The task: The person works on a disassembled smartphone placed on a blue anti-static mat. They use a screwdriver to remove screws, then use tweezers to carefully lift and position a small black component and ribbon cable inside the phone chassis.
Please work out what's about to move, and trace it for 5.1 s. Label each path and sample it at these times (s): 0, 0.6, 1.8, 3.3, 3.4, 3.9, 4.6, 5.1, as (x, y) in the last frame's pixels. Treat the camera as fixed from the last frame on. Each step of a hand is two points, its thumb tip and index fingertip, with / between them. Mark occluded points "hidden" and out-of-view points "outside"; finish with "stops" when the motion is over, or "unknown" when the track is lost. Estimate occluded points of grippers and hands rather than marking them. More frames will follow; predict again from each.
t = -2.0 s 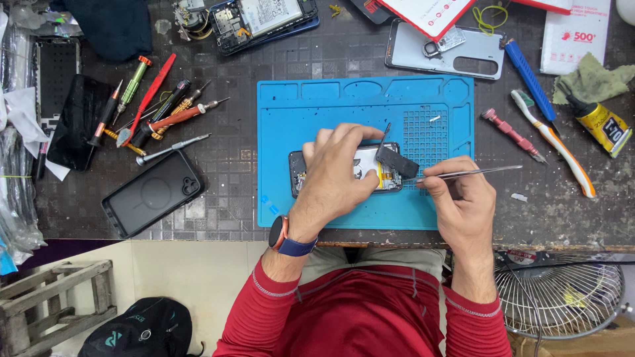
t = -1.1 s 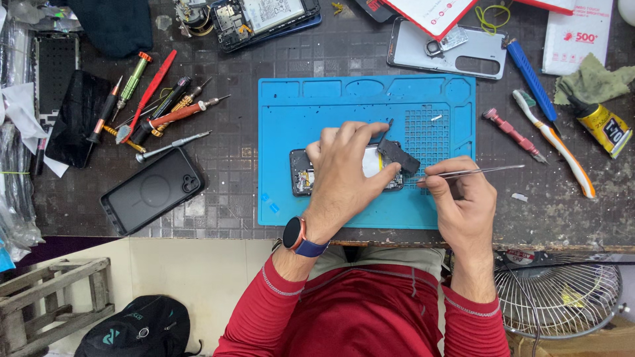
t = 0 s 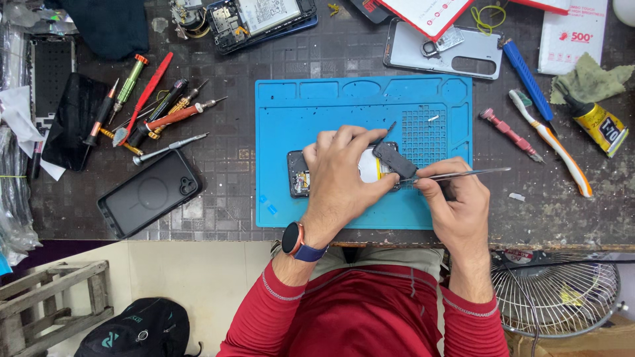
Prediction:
metal tweezers: (457, 175) (452, 175) (488, 190) (400, 211) (399, 215) (401, 219) (474, 199) (447, 191)
left hand: (394, 181)/(383, 134) (393, 178)/(384, 135) (390, 177)/(387, 137) (391, 178)/(385, 138) (391, 178)/(385, 138) (391, 178)/(385, 137) (383, 167)/(386, 137) (387, 175)/(385, 137)
right hand: (417, 177)/(424, 172) (412, 178)/(421, 173) (441, 188)/(438, 183) (408, 215)/(396, 181) (407, 216)/(394, 182) (408, 216)/(396, 185) (449, 199)/(455, 188) (426, 185)/(428, 179)

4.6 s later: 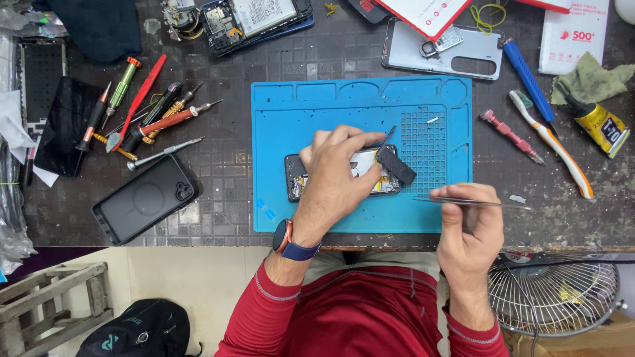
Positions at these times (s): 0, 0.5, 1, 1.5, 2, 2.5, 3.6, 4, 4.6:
metal tweezers: (471, 202) (444, 194) (439, 197) (441, 196) (440, 196) (440, 195) (437, 193) (437, 192) (472, 199)
left hand: (379, 170)/(382, 139) (383, 178)/(380, 139) (387, 180)/(381, 138) (385, 183)/(382, 138) (385, 184)/(381, 138) (385, 186)/(381, 138) (386, 200)/(387, 188) stops
right hand: (446, 202)/(451, 191) (423, 188)/(425, 182) (421, 189)/(420, 185) (423, 188)/(422, 185) (421, 189)/(420, 185) (421, 186)/(418, 185) (420, 187)/(419, 183) (420, 187)/(419, 182) (450, 200)/(456, 192)

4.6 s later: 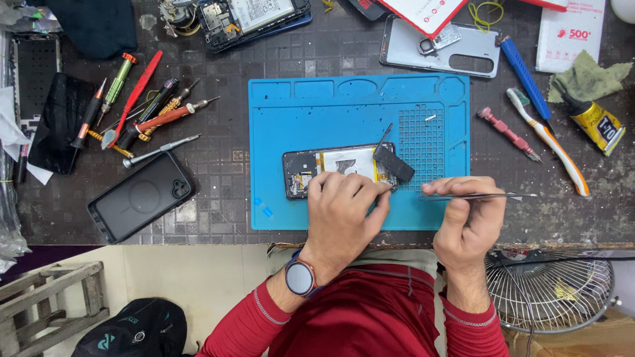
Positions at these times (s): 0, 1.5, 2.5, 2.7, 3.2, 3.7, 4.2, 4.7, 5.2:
metal tweezers: (472, 196) (439, 192) (465, 196) (446, 194) (411, 206) (404, 206) (398, 211) (415, 212) (411, 214)
right hand: (450, 197)/(456, 190) (421, 188)/(421, 182) (461, 197)/(456, 187) (447, 197)/(440, 182) (411, 200)/(404, 185) (403, 201)/(395, 181) (405, 206)/(392, 177) (413, 202)/(403, 182) (411, 204)/(403, 185)

